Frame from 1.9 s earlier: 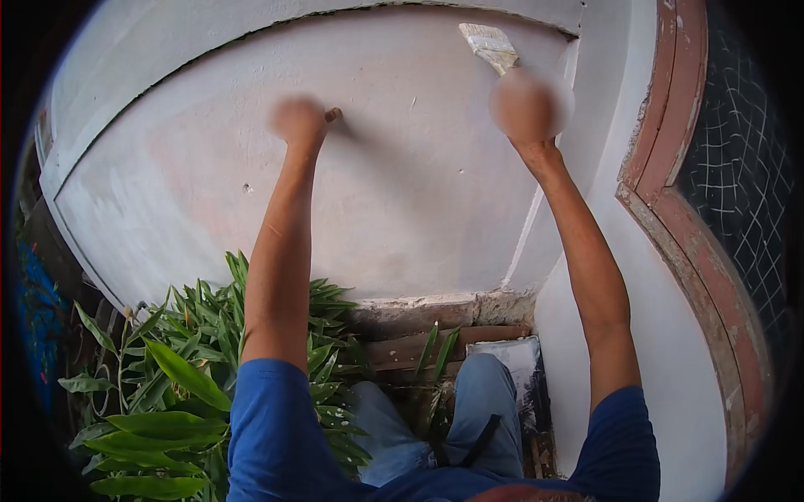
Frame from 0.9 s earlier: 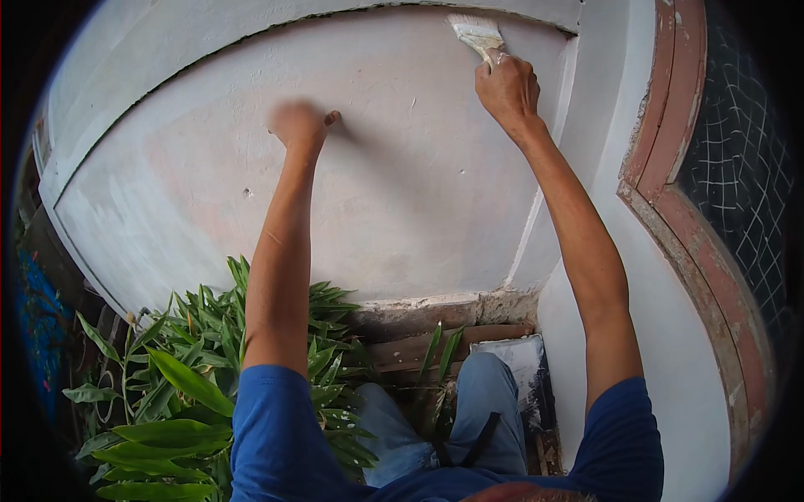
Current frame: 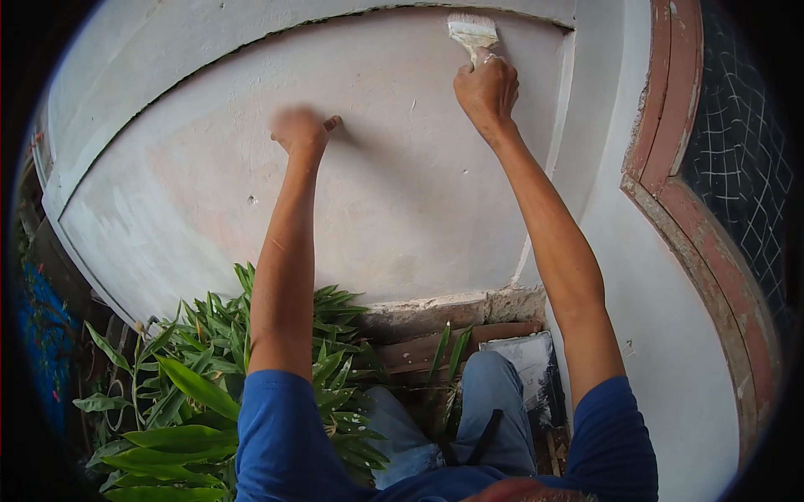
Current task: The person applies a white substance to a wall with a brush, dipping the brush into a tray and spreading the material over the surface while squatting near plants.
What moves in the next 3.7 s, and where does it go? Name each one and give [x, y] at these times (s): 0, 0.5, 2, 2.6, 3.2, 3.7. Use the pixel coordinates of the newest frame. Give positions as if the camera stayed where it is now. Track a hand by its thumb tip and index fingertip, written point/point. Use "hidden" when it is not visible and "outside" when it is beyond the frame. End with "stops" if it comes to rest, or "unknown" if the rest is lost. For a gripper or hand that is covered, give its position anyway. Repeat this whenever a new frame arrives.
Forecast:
paint-covered wooden paintbrush: [476, 44] [523, 47] [558, 49] [537, 46] [468, 82] [466, 53]
right hand: [470, 66]/[479, 52] [528, 63]/[531, 50] [567, 43]/[570, 50] [546, 61]/[548, 62] [492, 97]/[493, 99] [484, 80]/[484, 81]

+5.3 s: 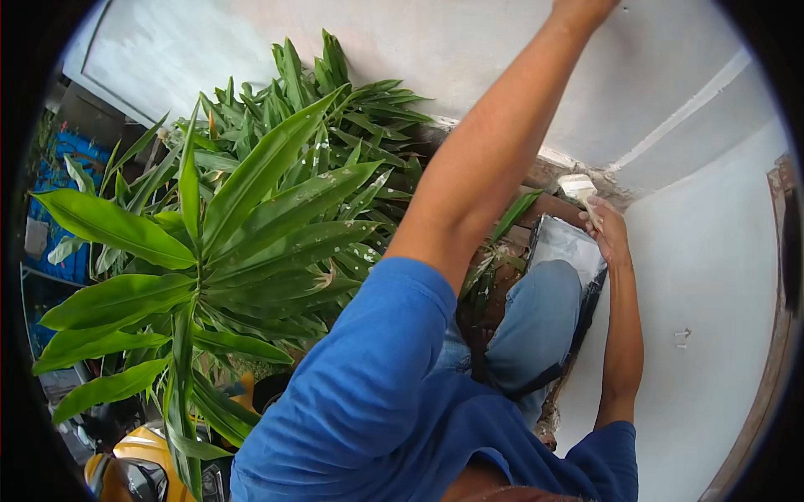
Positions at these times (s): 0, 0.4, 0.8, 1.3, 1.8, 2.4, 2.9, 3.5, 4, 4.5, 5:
paint-covered wooden paintbrush: [587, 197] [576, 213] [603, 225] [596, 265] [565, 253] [552, 249] [580, 259] [569, 259] [640, 159] hidden hidden
left hand: outside [491, 187]/[483, 168] [470, 256]/[464, 242] [473, 266]/[470, 255] [462, 261]/[458, 247] [462, 262]/[459, 246] [463, 262]/[458, 245] [465, 255]/[460, 239] [474, 249]/[469, 230] [471, 254]/[467, 240] [473, 255]/[470, 242]
right hand: [595, 202]/[588, 198] [577, 212]/[578, 203] [611, 224]/[614, 219] [597, 267]/[600, 264] [565, 256]/[569, 250] [549, 251]/[553, 252] [577, 260]/[584, 258] [574, 256]/[569, 256] [642, 166]/[647, 148] unknown

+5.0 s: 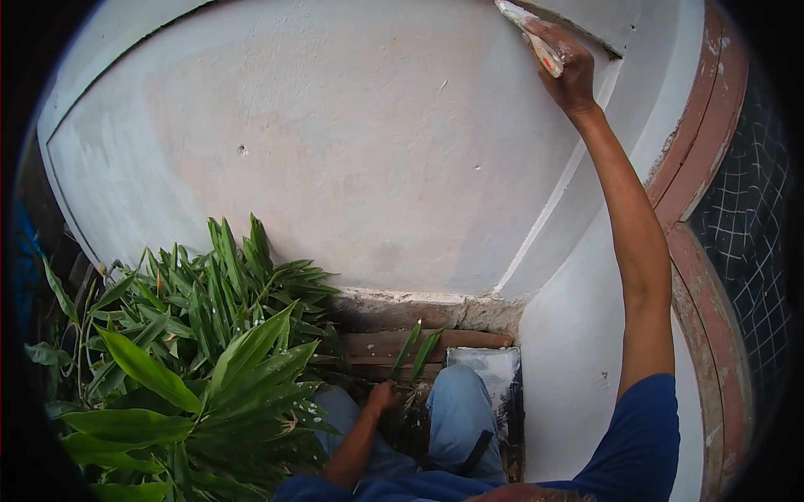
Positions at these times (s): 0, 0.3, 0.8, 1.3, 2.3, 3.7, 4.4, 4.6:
paint-covered wooden paintbrush: [530, 33] [532, 43] [522, 44] [492, 30] [544, 39] [509, 343] [503, 365] [504, 367]
left hand: [400, 395]/[395, 385] [397, 396]/[390, 386] [400, 395]/[393, 385] [399, 396]/[392, 385] [392, 397]/[386, 387] [373, 392]/[372, 383] [387, 398]/[381, 387] [389, 398]/[382, 387]
right hand: [536, 38]/[527, 21] [533, 48]/[524, 34] [527, 51]/[517, 38] [496, 35]/[482, 23] [548, 42]/[543, 31] [507, 343]/[509, 339] [501, 368]/[510, 368] [502, 370]/[513, 371]

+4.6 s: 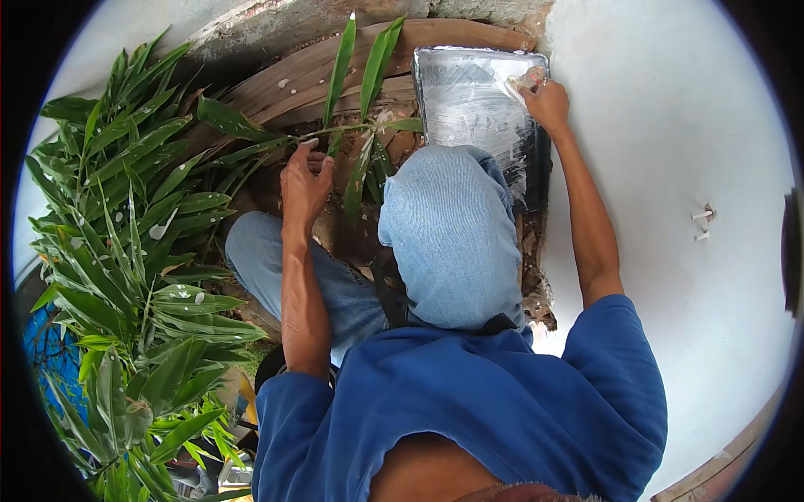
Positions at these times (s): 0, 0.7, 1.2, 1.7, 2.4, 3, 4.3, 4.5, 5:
paint-covered wooden paintbrush: [525, 83] [525, 45] outside outside outside outside outside outside outside
left hand: [328, 159]/[317, 142] [331, 150]/[319, 131] stops
right hand: [522, 88]/[539, 93] [544, 49]/[537, 36] unknown

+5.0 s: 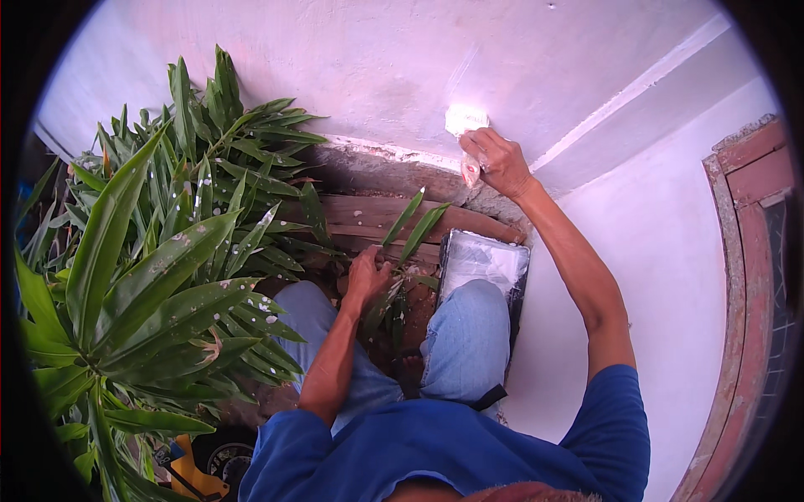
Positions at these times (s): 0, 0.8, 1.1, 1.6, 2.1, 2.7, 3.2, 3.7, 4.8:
paint-covered wooden paintbrush: [470, 141] [525, 201] [520, 266] [493, 260] [506, 256] [549, 26] outside [484, 91] hidden
left hand: [388, 265]/[379, 249] [380, 270]/[374, 256] [371, 266]/[371, 254] [375, 270]/[367, 254] [379, 271]/[372, 259] [390, 256]/[385, 246] stops
right hand: [477, 148]/[466, 135] [522, 209]/[527, 199] [517, 269]/[522, 270] [492, 265]/[501, 264] [514, 256]/[511, 248] [549, 43]/[545, 16] outside [493, 98]/[484, 82] unknown

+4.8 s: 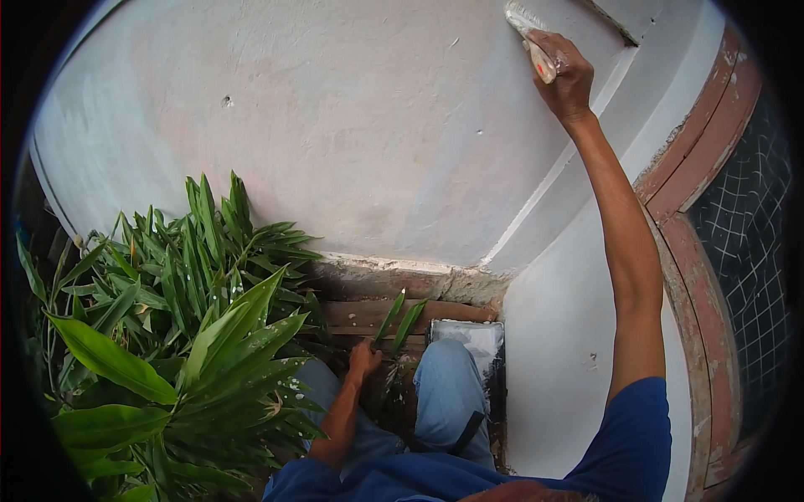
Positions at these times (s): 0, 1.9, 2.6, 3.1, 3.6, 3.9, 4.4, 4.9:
paint-covered wooden paintbrush: [531, 43] [483, 190] [505, 327] [492, 335] [465, 340] [475, 341] [488, 235] [475, 193]
right hand: [533, 46]/[531, 34] [482, 200]/[477, 188] [502, 325]/[509, 327] [486, 339]/[492, 339] [464, 341]/[473, 341] [479, 337]/[476, 336] [489, 238]/[491, 231] [473, 207]/[470, 193]

